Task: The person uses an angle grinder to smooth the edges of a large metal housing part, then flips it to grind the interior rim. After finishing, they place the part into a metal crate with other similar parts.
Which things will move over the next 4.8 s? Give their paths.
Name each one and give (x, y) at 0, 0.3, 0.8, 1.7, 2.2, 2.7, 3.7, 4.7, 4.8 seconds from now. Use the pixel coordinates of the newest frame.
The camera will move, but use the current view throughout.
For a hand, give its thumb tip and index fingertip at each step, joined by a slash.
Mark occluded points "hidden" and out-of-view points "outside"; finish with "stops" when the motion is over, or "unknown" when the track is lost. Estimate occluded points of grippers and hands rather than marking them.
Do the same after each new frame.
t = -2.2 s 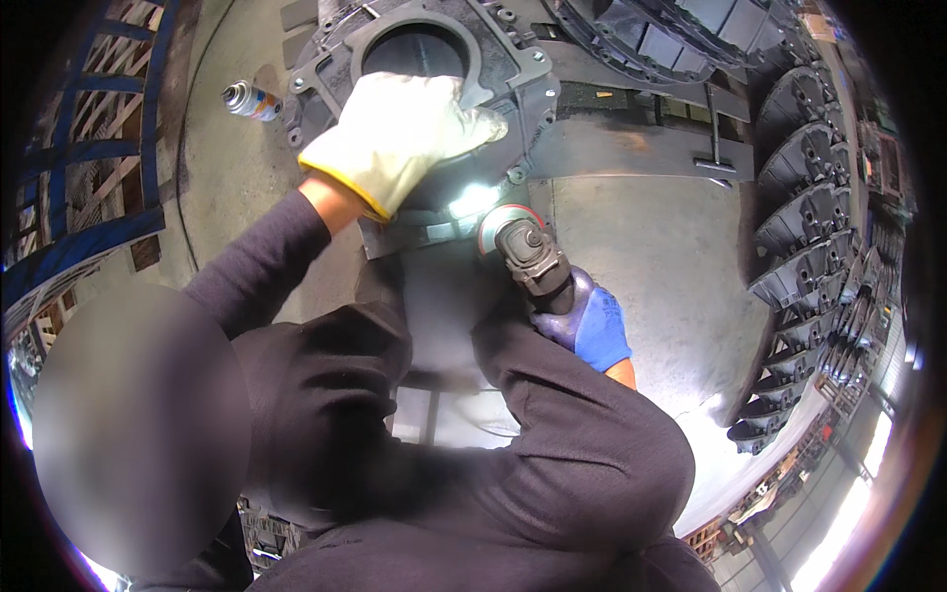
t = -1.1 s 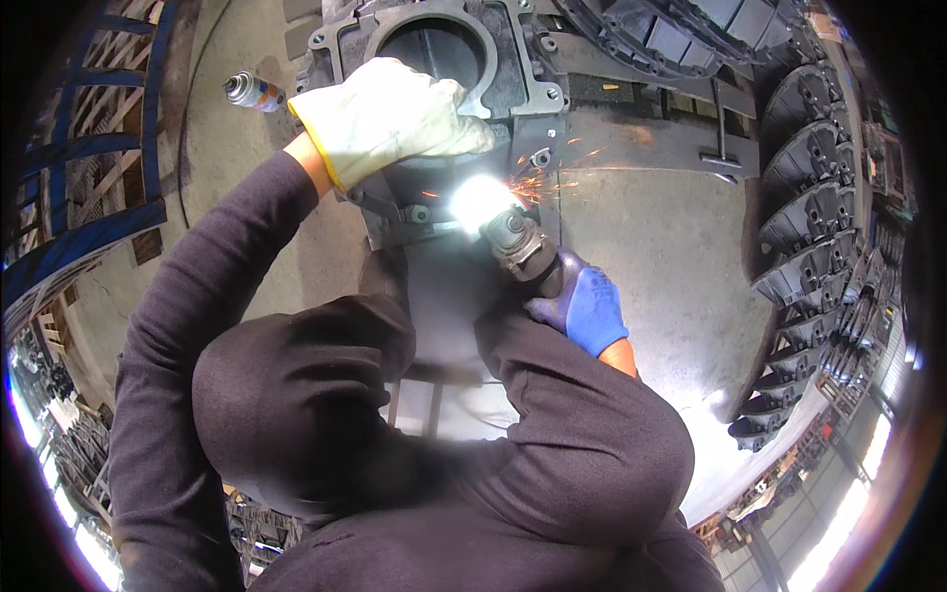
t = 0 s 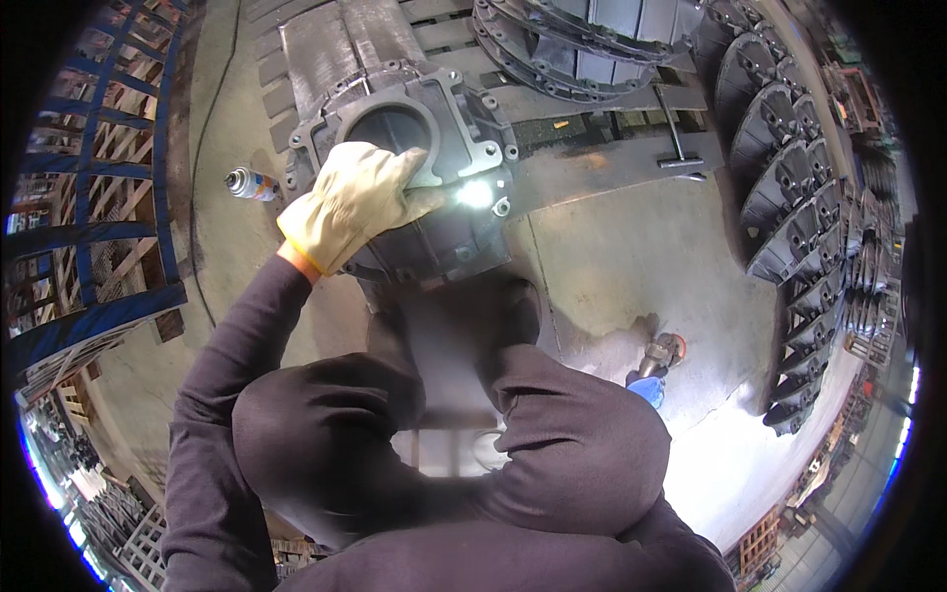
round cast metal bell housing: (407, 170) (400, 174) (401, 178) (400, 176) (396, 221) (375, 215) (346, 108) (409, 218) (410, 217)
angle grinder with red disc: (658, 360) (652, 352) (653, 334) (653, 334) hidden hidden hidden hidden hidden
left hand: (440, 197)/(420, 164) (302, 219)/(286, 188) (301, 247)/(308, 246) (308, 243)/(297, 225) (272, 236)/(286, 237) (254, 245)/(269, 247) (256, 214)/(259, 200) (332, 122)/(344, 106) (332, 123)/(344, 108)
right hand: (635, 373)/(655, 375) (627, 359)/(635, 360) (506, 221)/(505, 219) (511, 145)/(501, 145) (539, 183)/(531, 173) (562, 167)/(538, 151) (503, 85)/(521, 68) (530, 227)/(552, 197) (532, 222)/(552, 195)

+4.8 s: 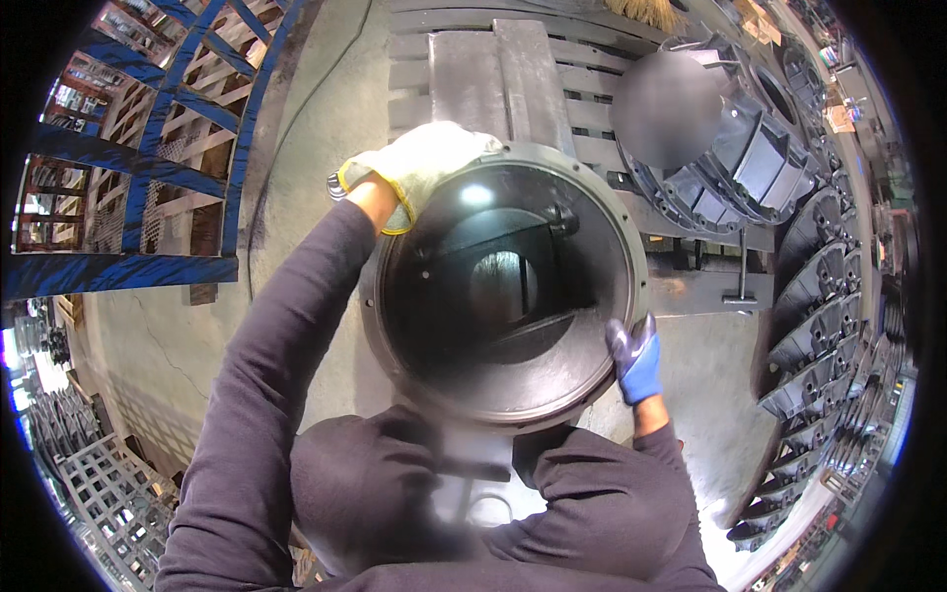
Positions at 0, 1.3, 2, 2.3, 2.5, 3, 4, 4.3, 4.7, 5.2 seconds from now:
round cast metal bell housing: (503, 284) (503, 214) (511, 255) stops
angle grinder with red disc: hidden (676, 451) (706, 511) (721, 546) outside outside (559, 465) stops
left hand: (465, 167)/(480, 155) (393, 247)/(398, 267) (366, 242)/(361, 228) outside outside (640, 553)/(681, 535) (596, 478)/(612, 444) (594, 471)/(610, 435) stops
right hand: (608, 324)/(630, 302) (641, 408)/(654, 403) (647, 452)/(645, 447) (703, 534)/(704, 491) outside/(715, 539) (636, 530)/(636, 502) (598, 463)/(569, 434) stops

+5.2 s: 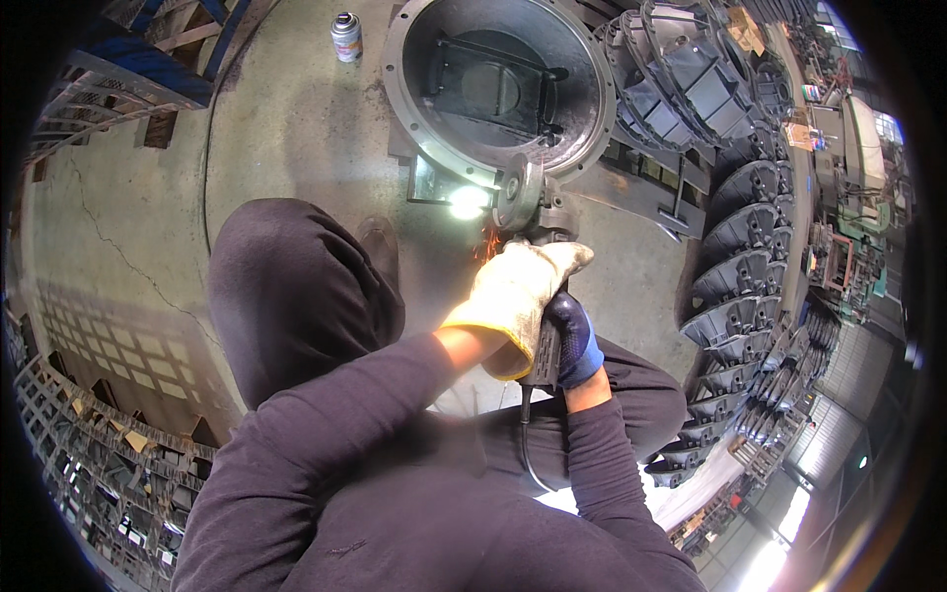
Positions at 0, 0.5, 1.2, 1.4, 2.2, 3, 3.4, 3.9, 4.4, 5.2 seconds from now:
angle grinder with red disc: (546, 243) (551, 246) (552, 248) (552, 247) (551, 251) (636, 340) (739, 563) (722, 569) (560, 410) hidden
left hand: (549, 310)/(565, 270) (551, 308)/(566, 266) (554, 314)/(571, 271) (552, 312)/(570, 267) (550, 307)/(568, 260) (571, 321)/(602, 268) (681, 382)/(689, 331) (735, 356)/(731, 316) (118, 124)/(146, 95) (366, 76)/(369, 75)
right hand: (556, 292)/(519, 274) (549, 298)/(522, 276) (555, 301)/(529, 276) (554, 298)/(523, 277) (547, 289)/(515, 276) (568, 300)/(549, 275) (602, 392)/(584, 334) (671, 439)/(678, 398) (524, 379)/(530, 387) (599, 277)/(603, 269)

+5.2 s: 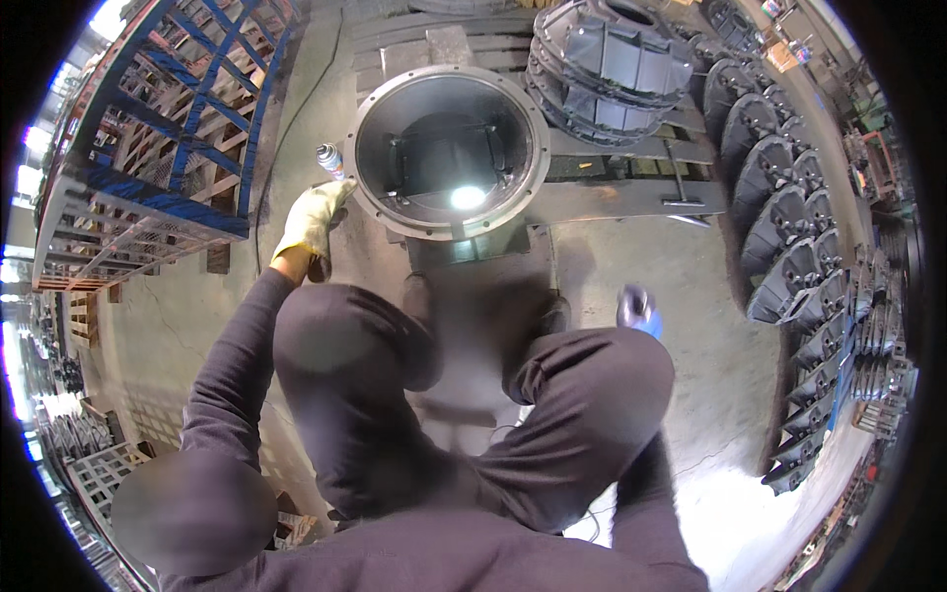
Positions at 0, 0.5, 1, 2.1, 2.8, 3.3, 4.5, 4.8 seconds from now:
round cast metal bell housing: (448, 152) (441, 154) (460, 184) (601, 243) (613, 195) (622, 165) (629, 119) (626, 114)
metal T-handle wrench: (679, 184) (679, 184) (679, 184) (679, 184) (679, 184) (667, 213) (652, 128) (626, 142)
left hand: (348, 188)/(354, 187) (373, 190)/(366, 193) (395, 189)/(368, 190) (505, 267)/(513, 263) (520, 174)/(525, 173) (537, 122)/(540, 137) (593, 151)/(598, 139) (598, 139)/(600, 139)
right hand: (623, 291)/(625, 282) (462, 83)/(472, 60) (525, 151)/(546, 139) (676, 260)/(676, 271) (675, 214)/(665, 221) (658, 232)/(666, 242) (695, 187)/(666, 157) (636, 184)/(623, 188)

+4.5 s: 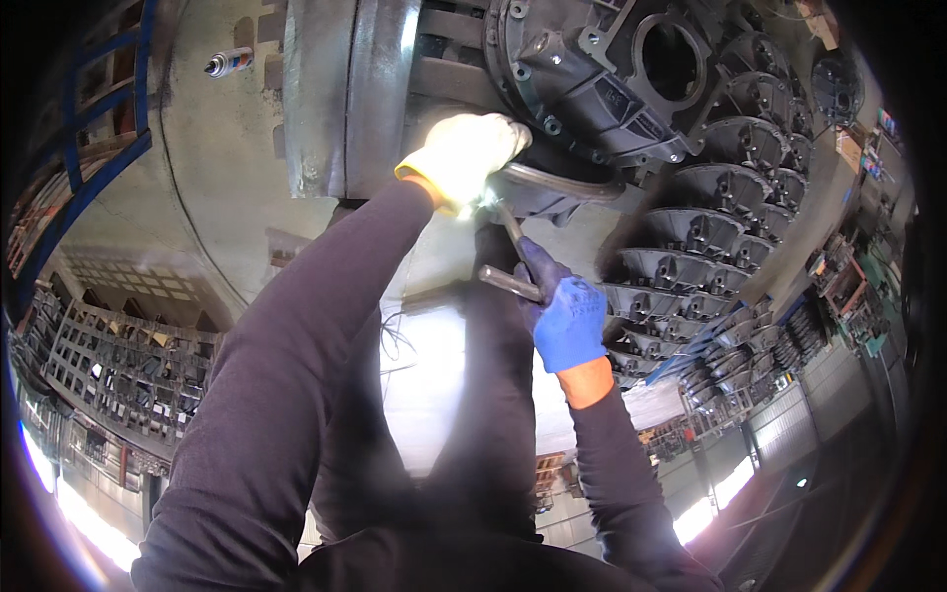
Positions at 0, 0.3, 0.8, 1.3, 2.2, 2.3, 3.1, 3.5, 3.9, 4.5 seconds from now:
round cast metal bell housing: (536, 178) (534, 179) (534, 176) (542, 170) (537, 172) (527, 170) (563, 181) (491, 163) (545, 186) (540, 174)
metal T-handle wrench: (515, 249) (493, 225) (519, 243) (520, 222) (497, 281) (469, 263) (460, 247) (465, 243) (464, 250) (598, 264)
left hand: (492, 159)/(512, 140) (502, 156)/(511, 146) (502, 153)/(510, 140) (509, 135)/(508, 129) (501, 153)/(506, 122) (463, 164)/(481, 108) (520, 202)/(548, 163) (398, 123)/(429, 110) (511, 191)/(511, 177) (515, 175)/(498, 153)
right hand: (528, 289)/(529, 248) (491, 240)/(486, 223) (511, 290)/(499, 272) (502, 238)/(500, 224) (473, 325)/(467, 307) (444, 303)/(447, 291) (426, 267)/(420, 264) (427, 268)/(421, 264) (426, 276)/(424, 270) (554, 313)/(547, 280)

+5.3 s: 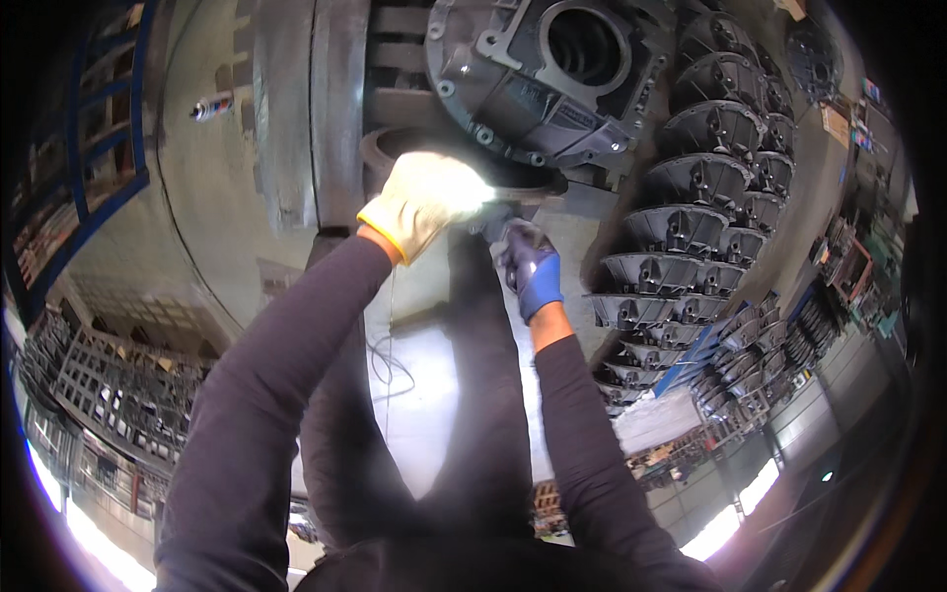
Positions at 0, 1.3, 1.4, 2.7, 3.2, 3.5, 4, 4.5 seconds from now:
round cast metal bell housing: (473, 181) (473, 187) (473, 186) (474, 196) (398, 366) (210, 431) (129, 456) (94, 447)
metal T-handle wrench: (511, 240) (522, 291) (530, 289) hidden hidden hidden hidden (73, 417)
left hand: (468, 201)/(469, 194) (459, 220)/(443, 206) (458, 220)/(442, 206) (469, 245)/(449, 239) (348, 514)/(355, 486) (239, 544)/(247, 511) (150, 521)/(164, 508) (106, 479)/(108, 470)
right hand: (511, 235)/(505, 229) (539, 344)/(522, 322) (546, 341)/(531, 317) (510, 213)/(493, 211) (474, 307)/(462, 296) (284, 375)/(284, 353) (131, 416)/(134, 405) (83, 430)/(87, 416)

